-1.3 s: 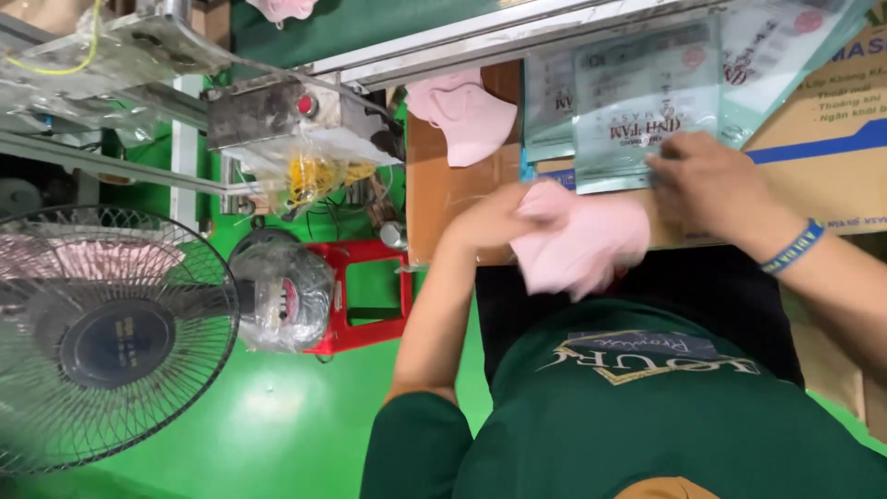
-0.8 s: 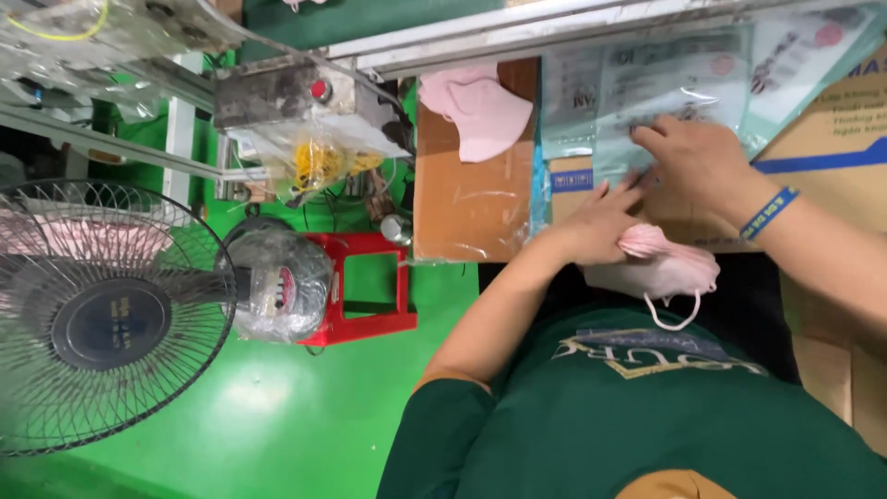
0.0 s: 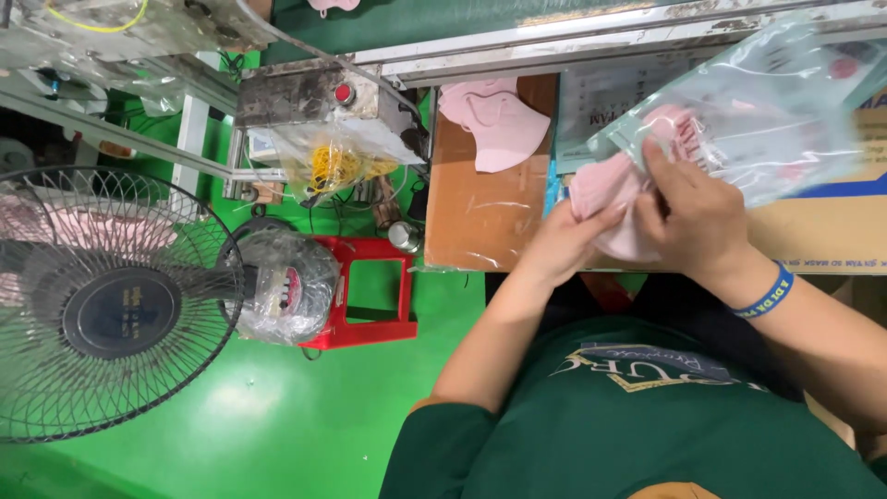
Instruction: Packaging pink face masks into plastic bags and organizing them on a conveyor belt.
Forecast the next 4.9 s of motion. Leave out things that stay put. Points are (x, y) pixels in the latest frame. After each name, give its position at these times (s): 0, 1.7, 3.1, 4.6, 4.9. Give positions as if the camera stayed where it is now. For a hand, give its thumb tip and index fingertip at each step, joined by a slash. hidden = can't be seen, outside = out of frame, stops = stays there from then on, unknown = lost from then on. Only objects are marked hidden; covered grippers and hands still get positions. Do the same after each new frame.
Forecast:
stack of pink face masks: (333, 6) (333, 6) (333, 6) (687, 192) (629, 214)
left hand: (617, 207)/(624, 181) (681, 58)/(676, 38) (559, 189)/(535, 148) (655, 237)/(654, 121) (606, 235)/(605, 163)

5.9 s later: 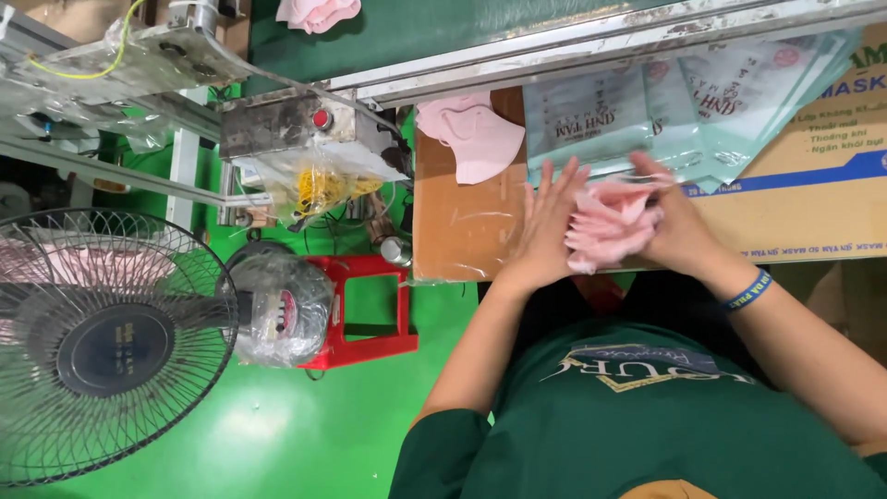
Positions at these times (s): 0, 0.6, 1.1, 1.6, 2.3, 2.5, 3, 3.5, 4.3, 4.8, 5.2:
stack of pink face masks: (613, 222) (589, 211) (598, 207) (604, 229) (649, 233) (613, 257) (617, 245) (602, 241) (666, 275) (659, 288) (681, 281)
teal printed plastic bag: (588, 122) (588, 122) (588, 122) (588, 122) (588, 122) (588, 122) (588, 129) (613, 143) (649, 267) (659, 272) (680, 262)
left hand: (608, 262)/(574, 169) (576, 224)/(582, 204) (588, 232)/(571, 178) (602, 243)/(581, 171) (609, 258)/(591, 200) (596, 294)/(585, 234) (583, 252)/(589, 177) (579, 240)/(596, 214) (653, 279)/(663, 248) (624, 255)/(616, 221) (615, 265)/(615, 254)
right hand: (615, 238)/(634, 163) (646, 203)/(633, 194) (661, 192)/(646, 185) (619, 242)/(608, 199) (630, 244)/(619, 222) (609, 297)/(596, 267) (617, 177)/(618, 171) (624, 145)/(606, 147) (623, 271)/(607, 209) (665, 242)/(651, 230) (711, 238)/(703, 226)

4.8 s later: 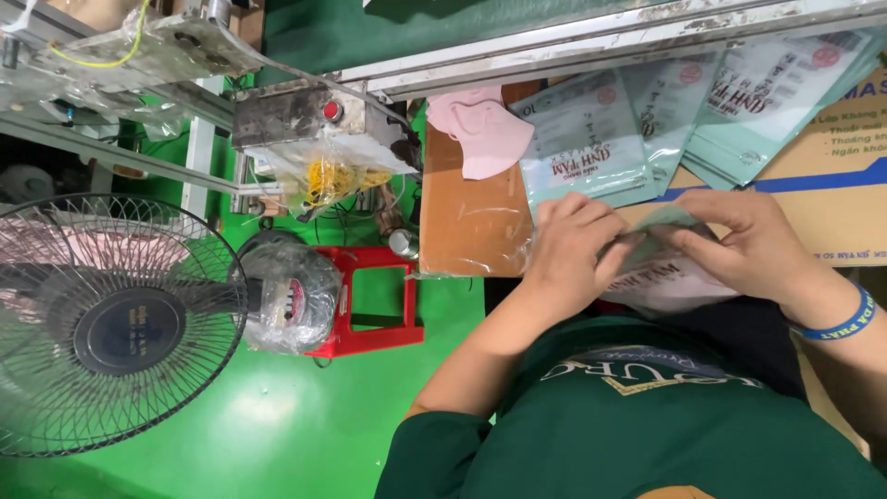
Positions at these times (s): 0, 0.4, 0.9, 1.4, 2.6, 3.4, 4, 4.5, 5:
stack of pink face masks: (668, 281) (691, 274) (683, 276) (699, 277) (702, 286) (695, 274) hidden hidden hidden
teal printed plastic bag: (668, 261) (690, 251) (692, 254) (707, 248) (710, 254) (706, 259) (771, 50) hidden hidden
stack of pink face masks: outside outside outside outside outside outside outside outside (607, 137)
left hand: (633, 246)/(626, 211) (624, 257)/(624, 246) (654, 251)/(656, 237) (667, 253)/(656, 244) (657, 256)/(662, 234) (654, 255)/(660, 241) (547, 96)/(525, 59) outside (593, 196)/(544, 100)
right hand: (675, 235)/(662, 222) (724, 231)/(715, 219) (711, 240)/(692, 222) (718, 231)/(715, 224) (722, 242)/(718, 221) (720, 250)/(702, 230) (707, 180)/(696, 158) (735, 74)/(754, 28) (646, 186)/(651, 154)

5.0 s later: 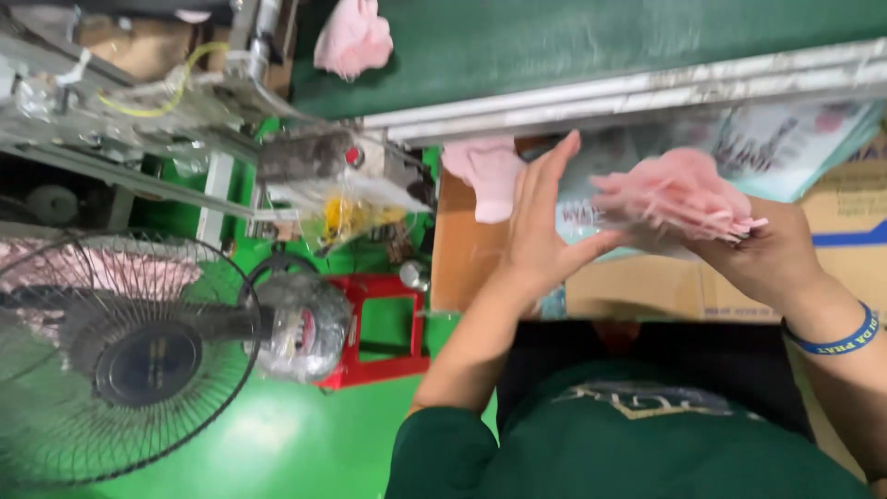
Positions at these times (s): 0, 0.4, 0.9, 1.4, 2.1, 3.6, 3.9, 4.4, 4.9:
stack of pink face masks: (676, 198) (646, 285) (697, 266) (591, 335) (607, 310) (707, 338) (703, 344) (781, 146) outside
teal printed plastic bag: (617, 173) (617, 173) (617, 173) (613, 186) (633, 203) (700, 313) (699, 323) (771, 133) outside
stack of pink face masks: (353, 37) (353, 37) (353, 37) (353, 37) (353, 37) (353, 37) (353, 37) (353, 37) outside
left hand: (629, 241)/(587, 148) (630, 303)/(623, 229) (643, 323)/(621, 235) (566, 319)/(576, 278) (596, 313)/(609, 269) (667, 304)/(652, 261) (648, 310)/(636, 295) (577, 101)/(561, 53) (475, 6)/outside
right hand: (679, 233)/(684, 202) (649, 293)/(644, 239) (690, 290)/(677, 271) (633, 257)/(620, 242) (635, 223)/(618, 218) (711, 293)/(701, 273) (725, 289)/(719, 282) unknown

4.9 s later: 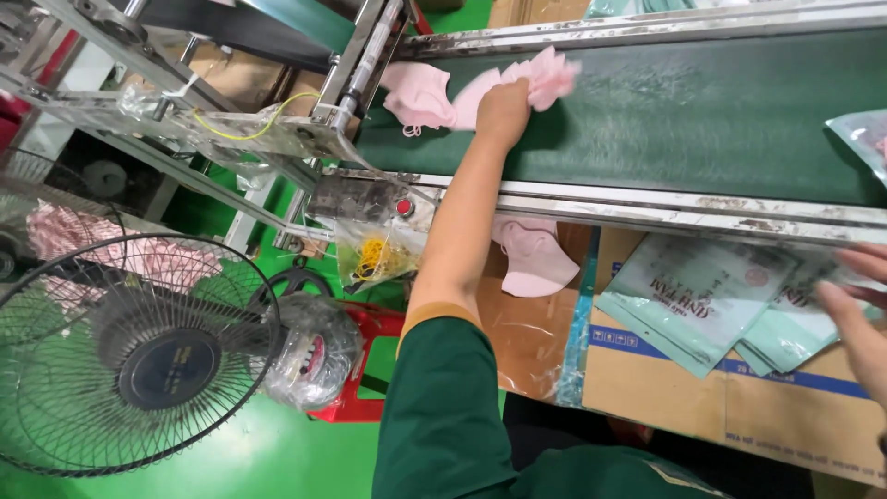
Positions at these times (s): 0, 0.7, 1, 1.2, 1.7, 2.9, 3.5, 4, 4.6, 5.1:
stack of pink face masks: (516, 86) (666, 373) (650, 396) (658, 414) (665, 402) (672, 427) (651, 392) (659, 316) (712, 451) (707, 471)
teal printed plastic bag: (693, 298) (693, 298) (693, 298) (693, 298) (693, 298) (709, 289) (701, 314) (730, 330) (702, 439) (705, 456)
left hand: (529, 106)/(528, 90) (643, 394)/(631, 300) (638, 418)/(637, 331) (645, 410)/(638, 346) (641, 392)/(641, 356) (647, 409)/(666, 371) (624, 388)/(644, 355) (636, 336)/(638, 317) (672, 426)/(674, 409) (650, 419)/(654, 406)
right hand: (816, 290)/(835, 260) (678, 388)/(688, 343) (654, 400)/(661, 349) (667, 423)/(687, 336) (676, 405)/(670, 354) (675, 340)/(690, 336) (697, 316)/(674, 299) (634, 369)/(641, 318) (697, 412)/(687, 384) (719, 421)/(713, 399)

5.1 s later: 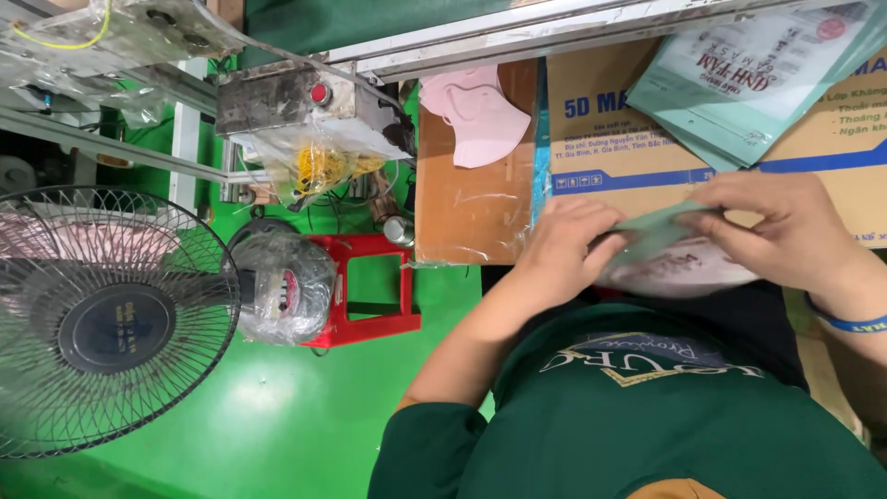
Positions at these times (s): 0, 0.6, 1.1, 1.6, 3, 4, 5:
stack of pink face masks: (679, 268) (712, 255) (687, 250) (685, 282) hidden hidden hidden
teal printed plastic bag: (672, 249) (709, 229) (688, 230) (686, 262) hidden hidden hidden
stack of pink face masks: outside outside outside outside outside (604, 195) (622, 264)
left hand: (623, 242)/(625, 227) (606, 239)/(595, 233) (650, 226)/(646, 209) (638, 263)/(627, 249) outside (593, 234)/(559, 127) (604, 289)/(608, 255)
right hand: (694, 225)/(686, 205) (763, 183)/(757, 184) (716, 212)/(700, 202) (716, 226)/(710, 215) (759, 10)/outside (632, 248)/(612, 173) (649, 224)/(634, 201)

